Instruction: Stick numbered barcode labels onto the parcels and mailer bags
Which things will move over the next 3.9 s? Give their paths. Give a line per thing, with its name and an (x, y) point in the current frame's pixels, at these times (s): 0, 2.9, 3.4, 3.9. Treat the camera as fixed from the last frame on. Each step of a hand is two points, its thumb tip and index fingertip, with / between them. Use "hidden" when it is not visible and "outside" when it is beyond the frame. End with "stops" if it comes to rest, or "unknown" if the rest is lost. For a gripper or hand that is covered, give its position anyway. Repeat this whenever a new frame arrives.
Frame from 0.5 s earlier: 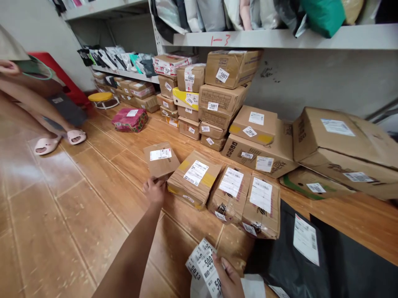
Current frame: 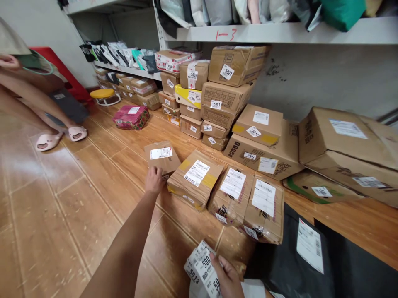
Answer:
strip of numbered barcode labels: (205, 270) hidden hidden outside

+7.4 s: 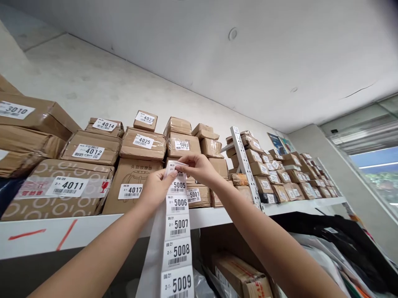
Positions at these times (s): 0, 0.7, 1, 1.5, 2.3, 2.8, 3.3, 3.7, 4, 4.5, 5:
strip of numbered barcode labels: (178, 236) (186, 219) (184, 223) (182, 224) (206, 257) (242, 262) (248, 287) (253, 256) (248, 239) (244, 240) (226, 233)
barcode label 5004: (177, 170) (172, 157) (180, 126) stops
barcode label 5005: (177, 185) (176, 170) (177, 170) (179, 173) (204, 205) (225, 204) (217, 192) (230, 192) stops
barcode label 5006: (177, 204) (179, 183) (179, 186) (180, 190) (208, 224) (232, 221) (242, 250) (235, 199) (233, 180) (221, 167) (227, 167)
barcode label 5007: (178, 225) (182, 200) (182, 203) (182, 208) (205, 250) (234, 243) (247, 279) (235, 218) (231, 193) (222, 186) (219, 171)
barcode label 5008: (178, 252) (186, 220) (184, 223) (182, 230) (207, 282) (241, 269) outside (243, 237) (237, 210) (227, 199) (220, 183)
barcode label 5009: (177, 284) (190, 244) (187, 246) (183, 254) (226, 284) outside (253, 277) (253, 259) (244, 229) (232, 215) (221, 198)
barcode label 5010: hidden (195, 271) (190, 266) hidden hidden hidden hidden (267, 286) (254, 252) (240, 232) (222, 215)
barcode label 5011: hidden hidden hidden hidden hidden hidden hidden hidden (267, 278) (251, 252) (226, 236)
barcode label 5011: hidden hidden hidden hidden hidden hidden hidden hidden hidden (264, 275) (233, 259)
left hand: (178, 169)/(179, 176) (177, 171)/(171, 179) (177, 177)/(175, 181) (178, 178)/(171, 190) (211, 209)/(205, 207) (234, 214)/(226, 217) (246, 251)/(237, 267) (234, 202)/(229, 210) (230, 177)/(224, 187) (227, 189)/(222, 201) (226, 172)/(218, 172)
right hand: (174, 167)/(177, 165) (177, 150)/(177, 152) (183, 123)/(185, 124) (182, 128)/(186, 120) (206, 205)/(206, 200) (231, 201)/(229, 203) (219, 192)/(221, 180) (238, 196)/(233, 195) (234, 177)/(233, 179) (220, 164)/(224, 166) (222, 174)/(223, 172)

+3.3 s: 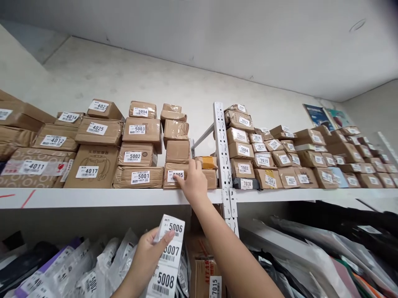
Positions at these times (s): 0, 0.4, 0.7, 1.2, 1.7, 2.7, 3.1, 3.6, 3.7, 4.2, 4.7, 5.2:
strip of numbered barcode labels: (167, 258) (165, 234) (175, 219) (177, 220) (155, 212) (161, 201) (172, 204) (162, 203) (164, 202) (159, 200) (149, 194) (139, 189)
barcode label 5006: (172, 228) (165, 182) (174, 163) (179, 150) stops
barcode label 5007: (169, 252) (166, 199) (175, 176) (172, 169) (167, 154) (167, 146) (175, 129) stops
barcode label 5008: (163, 281) (165, 217) (175, 192) (173, 182) (165, 166) (165, 157) (163, 155) (160, 152) (158, 149) (163, 145) (171, 113) (173, 115)
barcode label 5009: (161, 251) (165, 236) (174, 210) (173, 196) (161, 180) (163, 170) (161, 168) (158, 164) (158, 162) (163, 157) (145, 149) (141, 143)
barcode label 5010: hidden (164, 260) (175, 231) (176, 213) (159, 196) (164, 186) (177, 175) (163, 180) (163, 177) (164, 171) (153, 162) (146, 157)
barcode label 5011: hidden hidden (174, 255) (179, 231) (154, 214) (160, 202) (174, 193) (163, 196) (164, 193) (161, 186) (152, 176) (143, 172)
barcode label 5011: hidden hidden hidden (181, 252) (150, 233) (157, 219) (169, 214) (163, 213) (165, 209) (158, 202) (149, 193) (140, 186)
barcode label 5012: hidden hidden hidden hidden (146, 255) (155, 237) (164, 237) (162, 230) (166, 226) (155, 219) (147, 211) (136, 202)
barcode label 5013: hidden hidden hidden hidden hidden hidden hidden (163, 248) (167, 243) (152, 239) (144, 230) (131, 219)
left hand: (174, 230)/(172, 241) (166, 184)/(166, 192) (173, 160)/(170, 169) (173, 172)/(171, 183) (169, 154)/(169, 155) (167, 145)/(166, 147) (171, 150)/(160, 159) (154, 149)/(153, 160) (153, 147)/(157, 154) (165, 140)/(166, 150) (157, 150)/(153, 154) (146, 145)/(148, 149)
right hand: (177, 175)/(182, 164) (172, 179)/(173, 178) (179, 160)/(182, 162) (182, 147)/(184, 148) (169, 157)/(172, 155) (168, 140)/(170, 142) (180, 126)/(179, 127) (179, 129)/(180, 129) (175, 129)/(175, 129) (167, 142)/(170, 143) (175, 108)/(173, 109) (176, 115)/(174, 112)

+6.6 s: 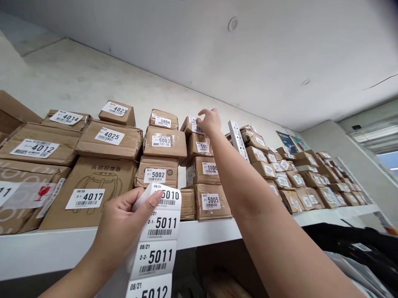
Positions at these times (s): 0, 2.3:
strip of numbered barcode labels: (157, 244) outside
barcode label 5010: (165, 196) (243, 206)
barcode label 5011: (162, 224) (264, 296)
barcode label 5011: (155, 257) outside
barcode label 5012: (151, 290) outside
left hand: (163, 192)/(139, 218) outside
right hand: (199, 120)/(198, 114) (273, 271)/(258, 260)

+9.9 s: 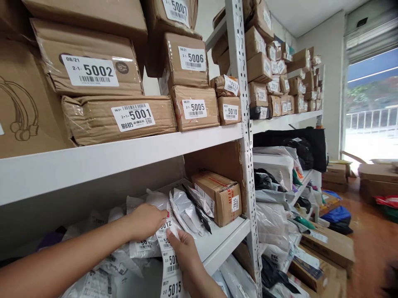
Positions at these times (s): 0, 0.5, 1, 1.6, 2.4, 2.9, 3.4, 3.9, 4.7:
strip of numbered barcode labels: (170, 263) (166, 278) (182, 270) (174, 258) (190, 269) (193, 260) (198, 253) (195, 246) hidden
barcode label 5013: (162, 251) (160, 269) (183, 246) (173, 225) (173, 218) hidden hidden hidden hidden
barcode label 5014: (170, 262) (170, 291) (182, 272) (174, 245) (182, 233) (186, 227) (189, 218) (189, 214) (184, 214)
pale pink plastic mailer bag: (159, 204) (159, 204) (159, 232) stops
left hand: (166, 219)/(162, 223) (161, 227)/(160, 216) (171, 224)/(174, 230) (179, 212)/(170, 219) (174, 216)/(173, 213) (180, 213)/(196, 207) (190, 210)/(192, 216) (193, 209)/(188, 210) (184, 206)/(187, 206)
right hand: (167, 229)/(162, 236) (168, 250)/(167, 262) (183, 248)/(178, 239) (176, 219)/(172, 225) (185, 240)/(185, 256) (191, 231)/(192, 237) (193, 223)/(190, 216) (194, 214)/(189, 220) unknown

